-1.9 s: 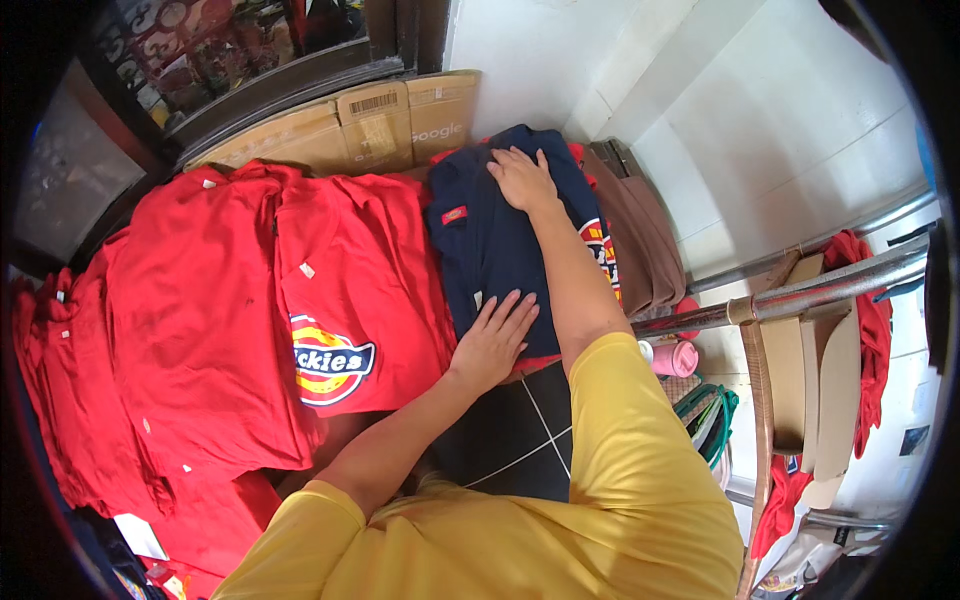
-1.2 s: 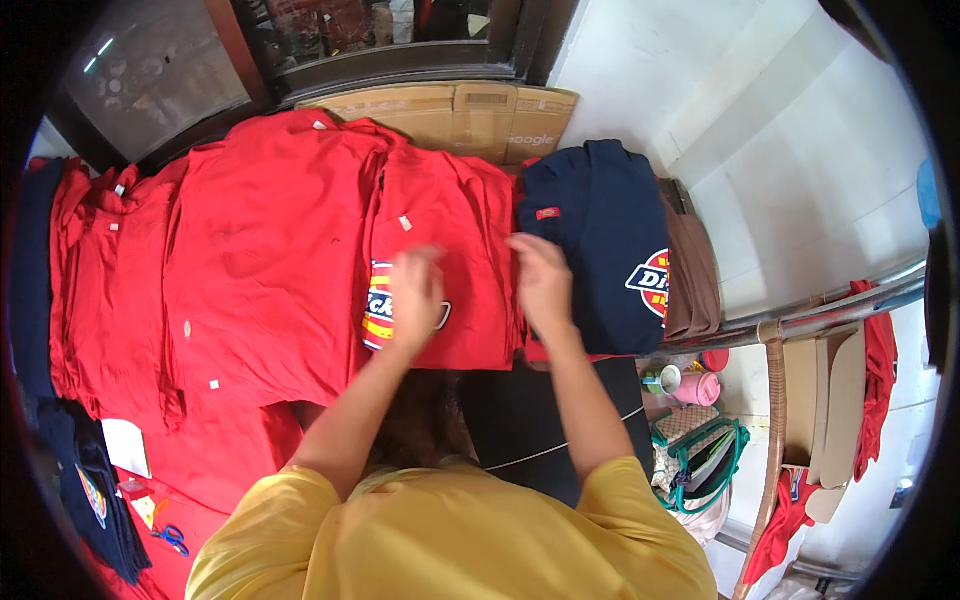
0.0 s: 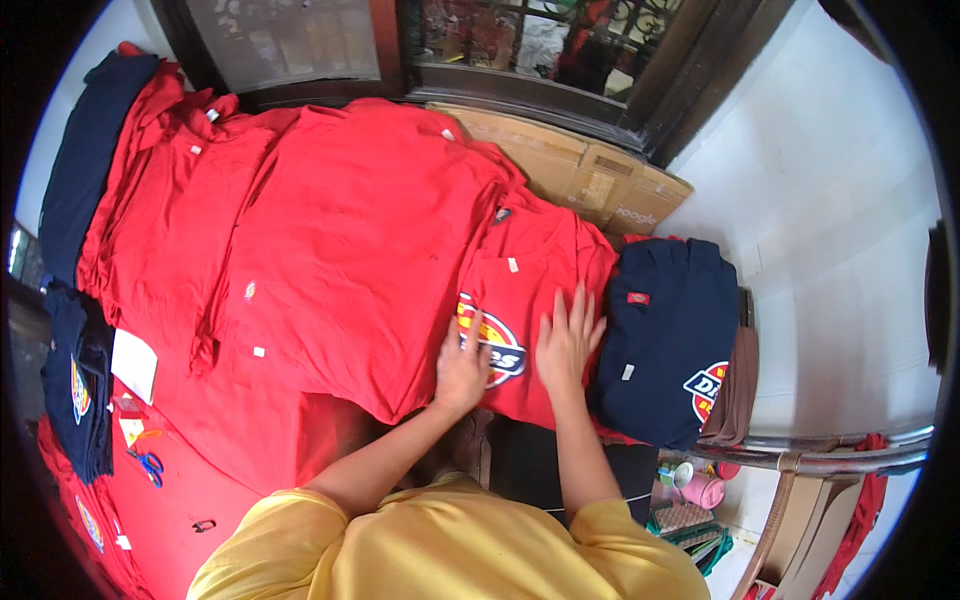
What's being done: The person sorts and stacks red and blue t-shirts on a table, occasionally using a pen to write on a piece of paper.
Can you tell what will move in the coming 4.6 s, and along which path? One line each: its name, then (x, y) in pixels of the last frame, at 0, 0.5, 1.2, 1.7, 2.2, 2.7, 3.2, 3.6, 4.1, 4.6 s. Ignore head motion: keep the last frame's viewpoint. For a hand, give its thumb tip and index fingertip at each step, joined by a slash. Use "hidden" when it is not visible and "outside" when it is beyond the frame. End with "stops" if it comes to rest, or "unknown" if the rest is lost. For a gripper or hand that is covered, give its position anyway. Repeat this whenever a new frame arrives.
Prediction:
left hand: (488, 349)/(476, 312) (462, 387)/(466, 360) (256, 289)/(252, 289) (287, 257)/(256, 219) (327, 255)/(264, 220) (323, 253)/(288, 223) (431, 354)/(429, 326) (208, 338)/(180, 323) (214, 337)/(203, 325) (185, 242)/(162, 232)
right hand: (542, 319)/(559, 291) (561, 343)/(573, 323) (396, 113)/(404, 104) (317, 200)/(322, 190) (303, 220)/(303, 214) (632, 174)/(635, 176) (395, 172)/(400, 146) (281, 163)/(274, 155) (296, 136)/(300, 131) (183, 170)/(193, 143)

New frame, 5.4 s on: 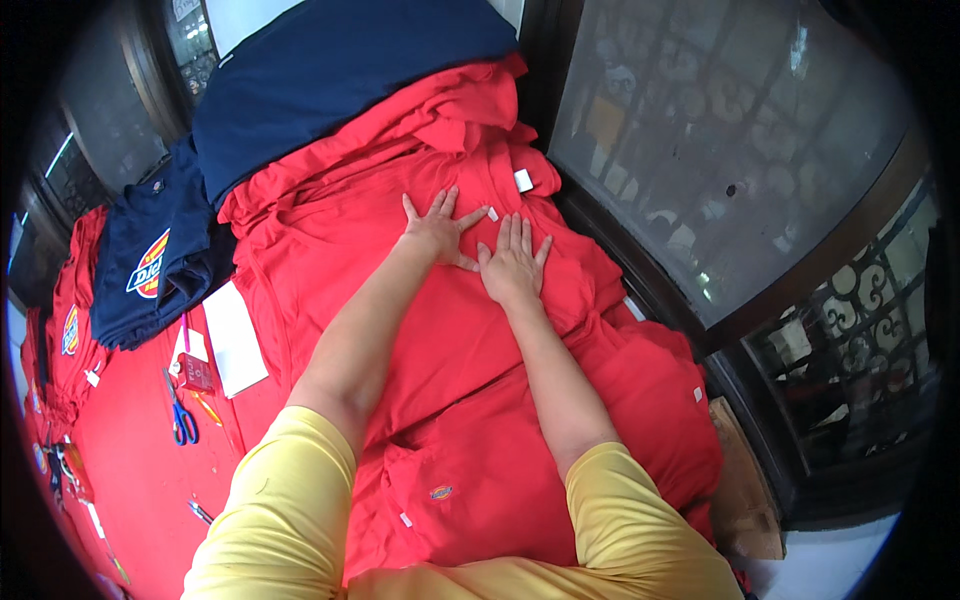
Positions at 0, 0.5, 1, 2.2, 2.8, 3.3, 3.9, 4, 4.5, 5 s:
stack of navy Dickies logo t-shirts: (158, 252) (158, 252) (158, 252) (158, 252) (158, 252) (158, 252) (158, 252) (158, 252) (160, 248) (148, 224)
black thread snips: (201, 511) (201, 511) (201, 511) (201, 511) (201, 511) (198, 494) (194, 454) stops
blue-handled scissors: (180, 415) (180, 415) (180, 415) (180, 415) (180, 415) (169, 406) (182, 446) stops
left hand: (477, 278)/(482, 205) (472, 289)/(472, 252) (503, 278)/(500, 249) (355, 517)/(348, 508) (220, 563)/(218, 560) (236, 515)/(225, 498) (152, 408)/(146, 395) (132, 373)/(127, 369) (120, 297)/(140, 285) (64, 238)/(73, 227)
right hand: (483, 246)/(513, 217) (482, 244)/(512, 220) (532, 270)/(554, 246) (521, 285)/(531, 266) (234, 439)/(225, 426) (200, 410)/(205, 375) (176, 297)/(201, 287) (181, 272)/(220, 271) (220, 245)/(233, 246) (196, 243)/(206, 242)

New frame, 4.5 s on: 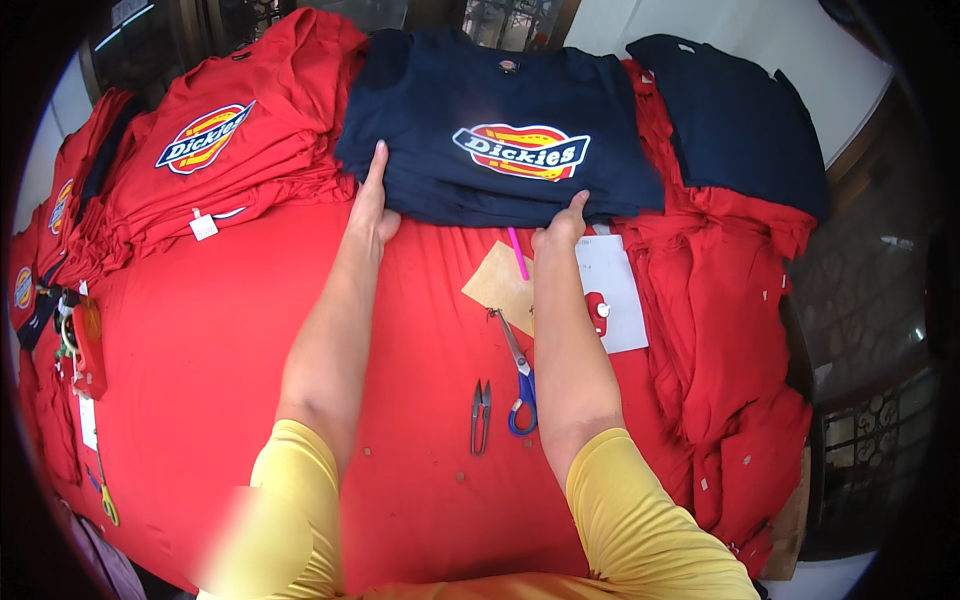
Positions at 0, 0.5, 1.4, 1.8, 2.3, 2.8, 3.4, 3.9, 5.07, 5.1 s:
stack of navy Dickies logo t-shirts: (502, 135) (539, 105) (79, 233) (229, 450) (174, 486) (245, 372) (229, 390) (177, 455) (181, 443) (181, 445)
left hand: (385, 145)/(399, 148) outside unknown
right hand: (588, 189)/(568, 192) (525, 159)/(513, 161) (278, 30)/(300, 23) (307, 470)/(312, 431) (279, 538)/(246, 477) (356, 322)/(367, 270) (505, 425)/(498, 400) (164, 511)/(154, 504) (196, 516)/(186, 505) (191, 509)/(184, 498)

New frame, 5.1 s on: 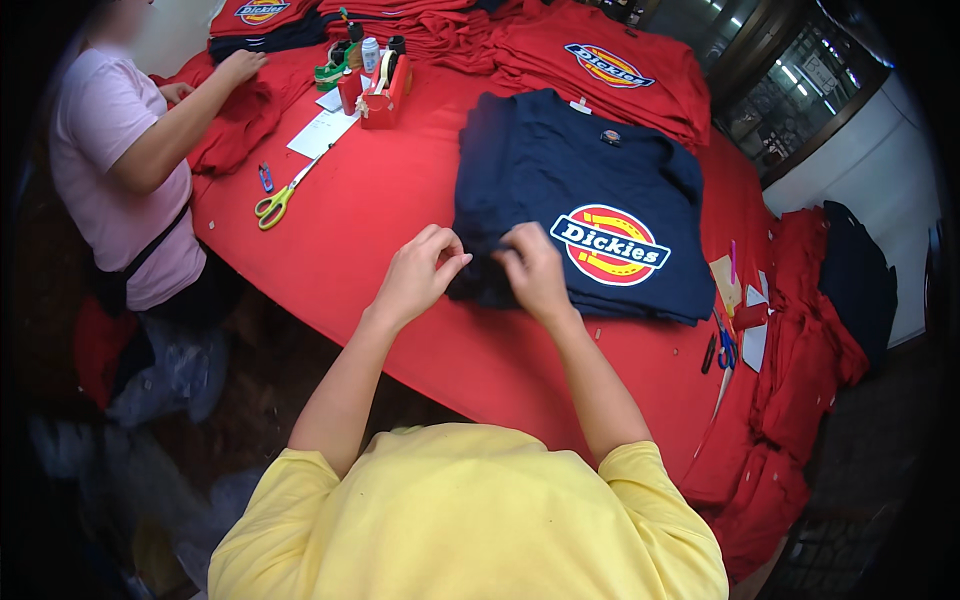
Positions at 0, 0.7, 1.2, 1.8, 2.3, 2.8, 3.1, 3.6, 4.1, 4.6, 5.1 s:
left hand: (465, 265)/(451, 257) (501, 264)/(491, 250) (479, 236)/(473, 224) (461, 272)/(451, 263) (462, 268)/(456, 251) (453, 275)/(443, 267) (467, 252)/(453, 245) (465, 264)/(449, 257) (461, 272)/(446, 269) (457, 277)/(436, 280) (458, 288)/(432, 284)
right hand: (500, 256)/(504, 244) (574, 209)/(575, 202) (538, 226)/(542, 218) (567, 213)/(574, 216) (547, 226)/(550, 231) (502, 247)/(509, 249) (514, 242)/(530, 234) (496, 260)/(517, 248) (486, 279)/(505, 260) (491, 273)/(505, 264) (547, 231)/(536, 231)

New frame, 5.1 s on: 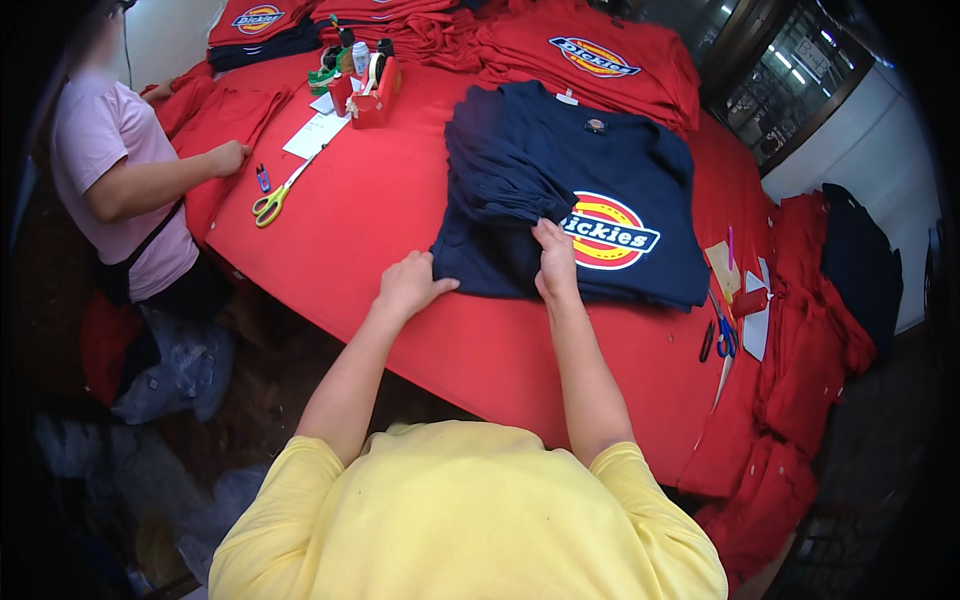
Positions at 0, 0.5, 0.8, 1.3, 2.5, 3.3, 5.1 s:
left hand: (449, 278)/(423, 275) (486, 225)/(472, 244) (462, 257)/(437, 248) (468, 231)/(465, 242) (491, 278)/(470, 246) (289, 106)/(295, 77) outside
right hand: (534, 219)/(525, 220) (487, 259)/(512, 246) (530, 222)/(529, 229) (492, 249)/(512, 227) (519, 203)/(536, 197) (440, 267)/(458, 210) (409, 256)/(425, 211)

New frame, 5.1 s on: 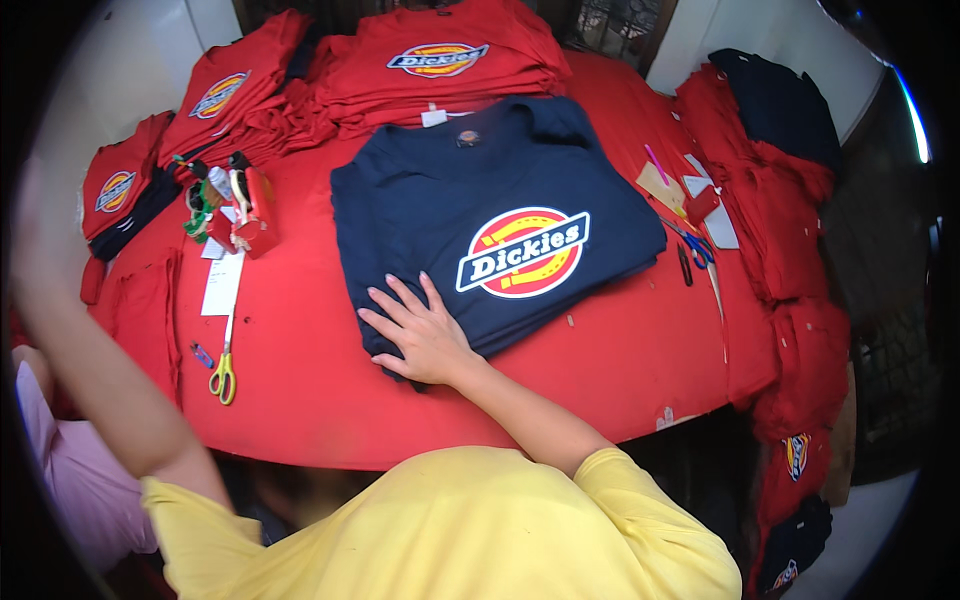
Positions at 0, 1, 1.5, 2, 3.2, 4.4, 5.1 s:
white paper slip with handwritten notes: hidden (310, 332) (346, 386) (339, 386) (322, 384) (291, 376) (291, 376)
pink pen: (657, 165) (657, 165) (657, 165) (657, 165) (647, 157) (637, 166) (637, 166)
left hand: (80, 158)/(68, 146) (304, 362)/(272, 343) (335, 426)/(315, 409) (324, 428)/(308, 415) (339, 418)/(318, 404) (351, 417)/(334, 393) (333, 403)/(331, 368)
right hand: (376, 363)/(364, 313) (558, 279)/(552, 273) (697, 256)/(700, 247) (672, 262)/(679, 255) (656, 159)/(656, 147) (353, 259)/(352, 250) (350, 260)/(351, 251)

